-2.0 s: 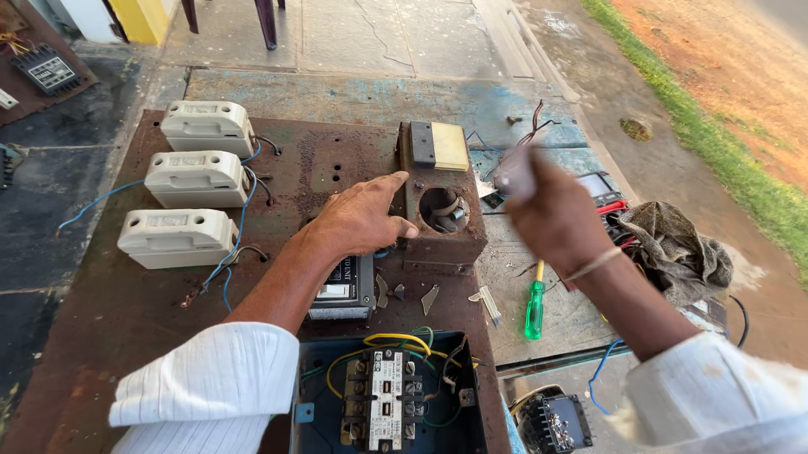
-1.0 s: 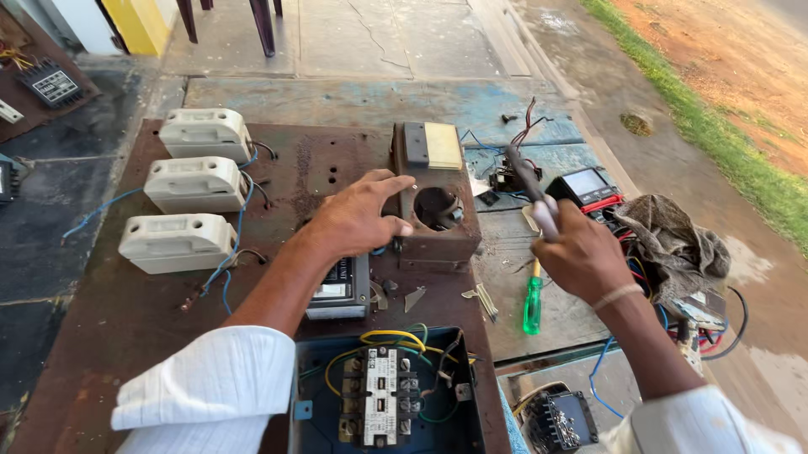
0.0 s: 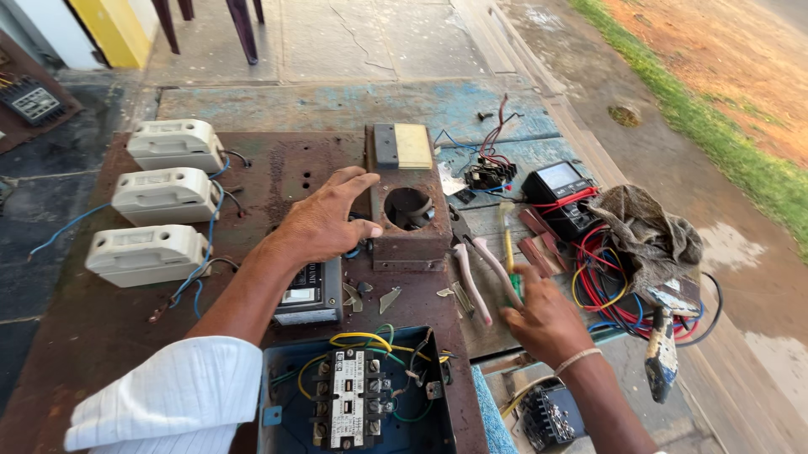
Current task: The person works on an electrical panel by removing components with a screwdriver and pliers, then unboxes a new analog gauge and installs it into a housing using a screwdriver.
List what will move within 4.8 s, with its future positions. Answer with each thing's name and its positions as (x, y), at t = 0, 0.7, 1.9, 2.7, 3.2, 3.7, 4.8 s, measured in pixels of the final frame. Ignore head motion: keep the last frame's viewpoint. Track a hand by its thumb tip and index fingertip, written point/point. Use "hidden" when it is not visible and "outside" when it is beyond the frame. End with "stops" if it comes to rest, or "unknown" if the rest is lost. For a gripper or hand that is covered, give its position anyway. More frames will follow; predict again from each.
pliers with pink handles: (475, 259) (475, 259) (475, 259) (475, 259) (475, 259) (475, 259) (538, 103)
green-handled screwdriver: (513, 275) (488, 94) (412, 75) (413, 77) (414, 75) (405, 63) (402, 52)
left hand: (378, 235)/(372, 177) (376, 205)/(398, 148) (393, 159)/(390, 152) (390, 161)/(389, 152) (392, 161)/(388, 152) (414, 92)/(428, 71) (429, 74)/(409, 104)
right hand: (501, 309)/(515, 269) (504, 75)/(517, 56) (386, 55)/(423, 34) (386, 59)/(425, 35) (388, 55)/(425, 30) (383, 59)/(409, 46) (523, 171)/(525, 141)

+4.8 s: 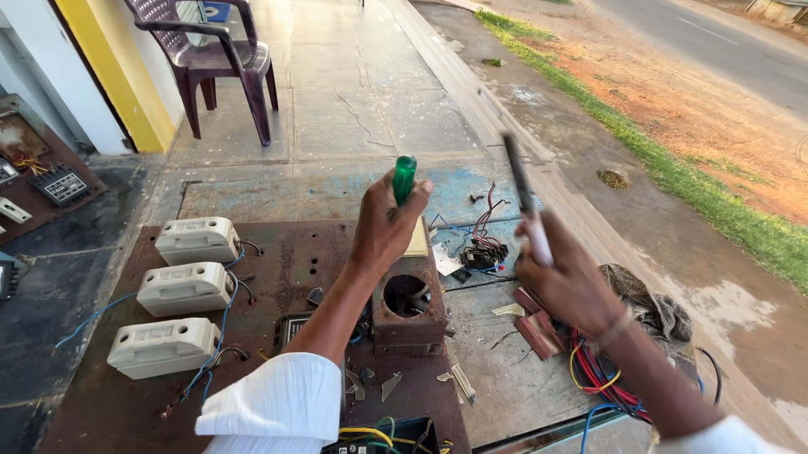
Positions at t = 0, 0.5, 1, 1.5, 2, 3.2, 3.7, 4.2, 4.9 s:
pliers with pink handles: (528, 208) (452, 145) (631, 64) (449, 147) (437, 174) (452, 171) (620, 136) (441, 177) (548, 101)
right hand: (520, 268)/(519, 237) (503, 179)/(469, 131) (547, 88)/(555, 74) (520, 145)/(524, 117) (509, 134)/(510, 153) (485, 197)/(486, 157) (511, 162)/(514, 152) (481, 203)/(484, 183) (524, 150)/(539, 129)

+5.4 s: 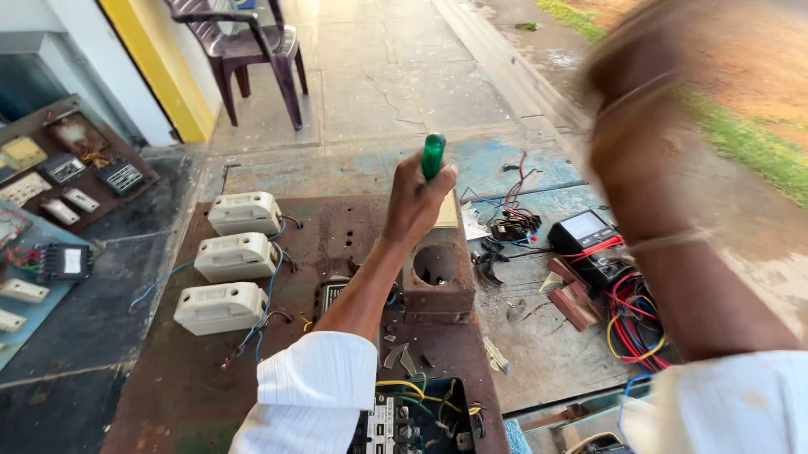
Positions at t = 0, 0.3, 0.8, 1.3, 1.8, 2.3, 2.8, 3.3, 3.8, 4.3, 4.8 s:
pliers with pink handles: (638, 57) (690, 69) (493, 123) (483, 134) (472, 146) (634, 57) (610, 70) (499, 91) (516, 222) (488, 239) (493, 238)
green-handled screwdriver: (431, 173) (427, 171) (431, 177) (430, 172) (432, 173) (426, 174) (436, 173) (428, 173) (397, 185) (375, 207) (395, 231)
left hand: (452, 169)/(437, 187) (451, 167)/(435, 188) (452, 176)/(435, 190) (455, 172)/(433, 189) (457, 171)/(442, 188) (452, 175)/(436, 191) (457, 178)/(435, 192) (450, 180)/(429, 190) (429, 187)/(410, 199) (406, 204)/(394, 218) (411, 230)/(415, 232)
right hand: (510, 161)/(517, 139) (549, 131)/(548, 115) (609, 109)/(609, 105) (579, 101)/(576, 96) (533, 150)/(535, 142) (561, 117)/(569, 115) (553, 130)/(562, 129) (530, 181)/(547, 157) (478, 260)/(487, 259) (462, 275)/(471, 277) (464, 275)/(474, 279)

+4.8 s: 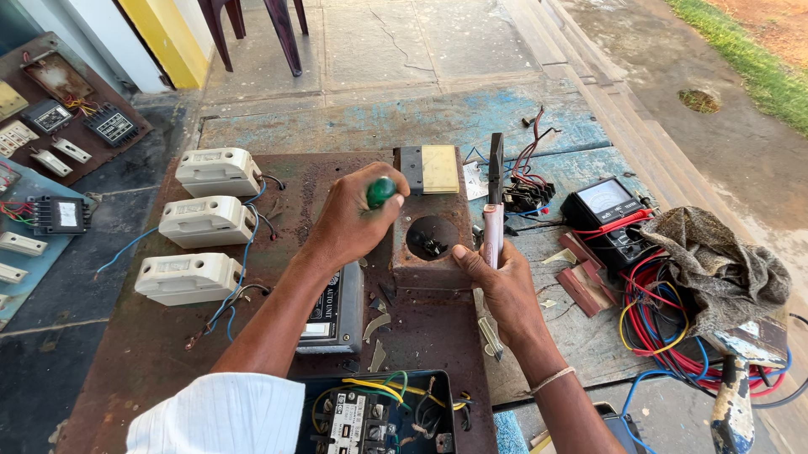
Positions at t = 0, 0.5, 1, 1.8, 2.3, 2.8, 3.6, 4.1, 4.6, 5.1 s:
pliers with pink handles: (494, 208) (491, 208) (543, 202) (493, 221) (422, 177) (419, 172) (419, 172) (420, 178) (418, 164) (438, 187)
green-handled screwdriver: (377, 199) (383, 205) (377, 221) (361, 101) (362, 85) (365, 87) (369, 88) (340, 97) (382, 80) (388, 42)
rusty metal gauge housing with a round hole: (431, 219) (431, 220) (436, 209) (428, 117) (423, 104) (424, 105) (426, 106) (418, 107) (424, 98) (424, 88)
left hand: (396, 198)/(401, 201) (392, 204)/(407, 202) (385, 239)/(414, 201) (378, 96)/(386, 85) (375, 92)/(380, 89) (379, 87)/(387, 86) (381, 91)/(388, 90) (363, 113)/(378, 65) (413, 91)/(405, 69) (422, 49)/(412, 49)
right hand: (458, 251)/(470, 255) (459, 250)/(472, 254) (501, 221)/(496, 227) (479, 268)/(473, 251) (426, 221)/(414, 193) (422, 216)/(411, 187) (399, 211)/(400, 204) (411, 221)/(410, 203) (414, 208)/(417, 189) (463, 222)/(466, 180)

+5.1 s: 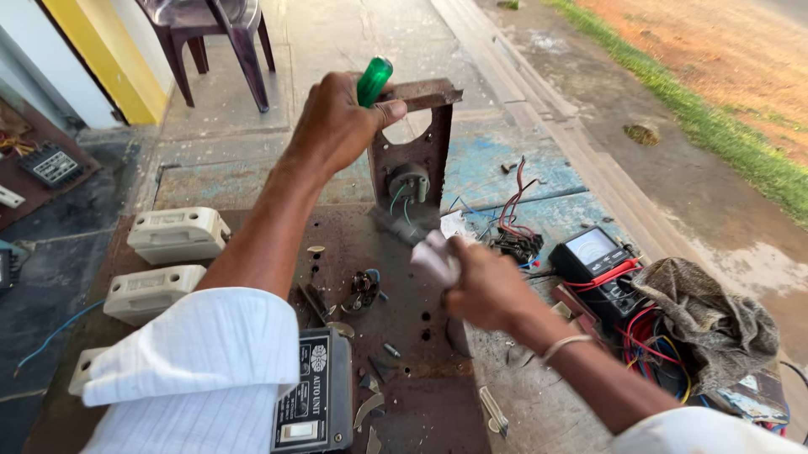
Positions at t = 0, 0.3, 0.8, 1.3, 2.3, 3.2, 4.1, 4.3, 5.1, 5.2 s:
pliers with pink handles: (427, 250) (454, 232) (454, 216) (464, 215) (450, 202) (487, 293) (395, 169) (397, 160) stops
green-handled screwdriver: (366, 98) (363, 106) (358, 113) (359, 116) (357, 104) (362, 97) (343, 85) (345, 84) (347, 97) (347, 94)
rusty metal gauge housing with a round hole: (412, 154) (410, 158) (410, 158) (409, 160) (406, 155) (408, 153) (404, 133) stops
left hand: (405, 107)/(393, 105) (406, 115)/(390, 94) (399, 125)/(384, 96) (400, 128)/(385, 98) (398, 115)/(383, 93) (399, 108)/(388, 108) (392, 75)/(384, 82) stops
right hand: (458, 289)/(456, 241) (473, 284)/(465, 253) (466, 257)/(433, 226) (465, 231)/(447, 225) (457, 251)/(465, 218) (501, 310)/(488, 298) (409, 205)/(368, 174) (410, 186)/(372, 160) (401, 175)/(380, 183) (399, 188)/(383, 187)

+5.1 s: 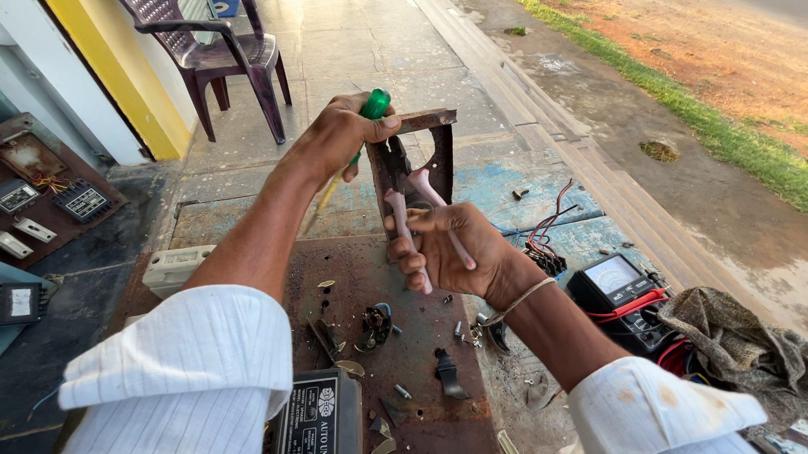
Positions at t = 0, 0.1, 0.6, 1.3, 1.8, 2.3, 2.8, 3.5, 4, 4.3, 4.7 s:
pliers with pink handles: (409, 199) (410, 199) (401, 192) (407, 198) (424, 194) (427, 191) (417, 192) (410, 200) (430, 187) (429, 191) (411, 196)
green-handled screwdriver: (356, 139) (356, 136) (364, 118) (360, 123) (362, 123) (366, 118) (364, 122) (366, 120) (367, 116) stops
left hand: (399, 118)/(393, 121) (401, 117)/(393, 117) (399, 116)/(391, 120) (398, 115)/(391, 134) (397, 120)/(389, 135) (399, 117)/(383, 139) (396, 118)/(373, 142) (400, 116)/(388, 130) (401, 112)/(389, 134) stops
right hand: (410, 216)/(390, 225) (409, 229)/(393, 227) (399, 242)/(404, 233) (419, 244)/(429, 225) (441, 238)/(452, 209) (445, 227)/(460, 207) (436, 249)/(436, 231) (427, 251)/(442, 220) (452, 236)/(469, 197) (450, 243)/(465, 204) (406, 259)/(412, 235)

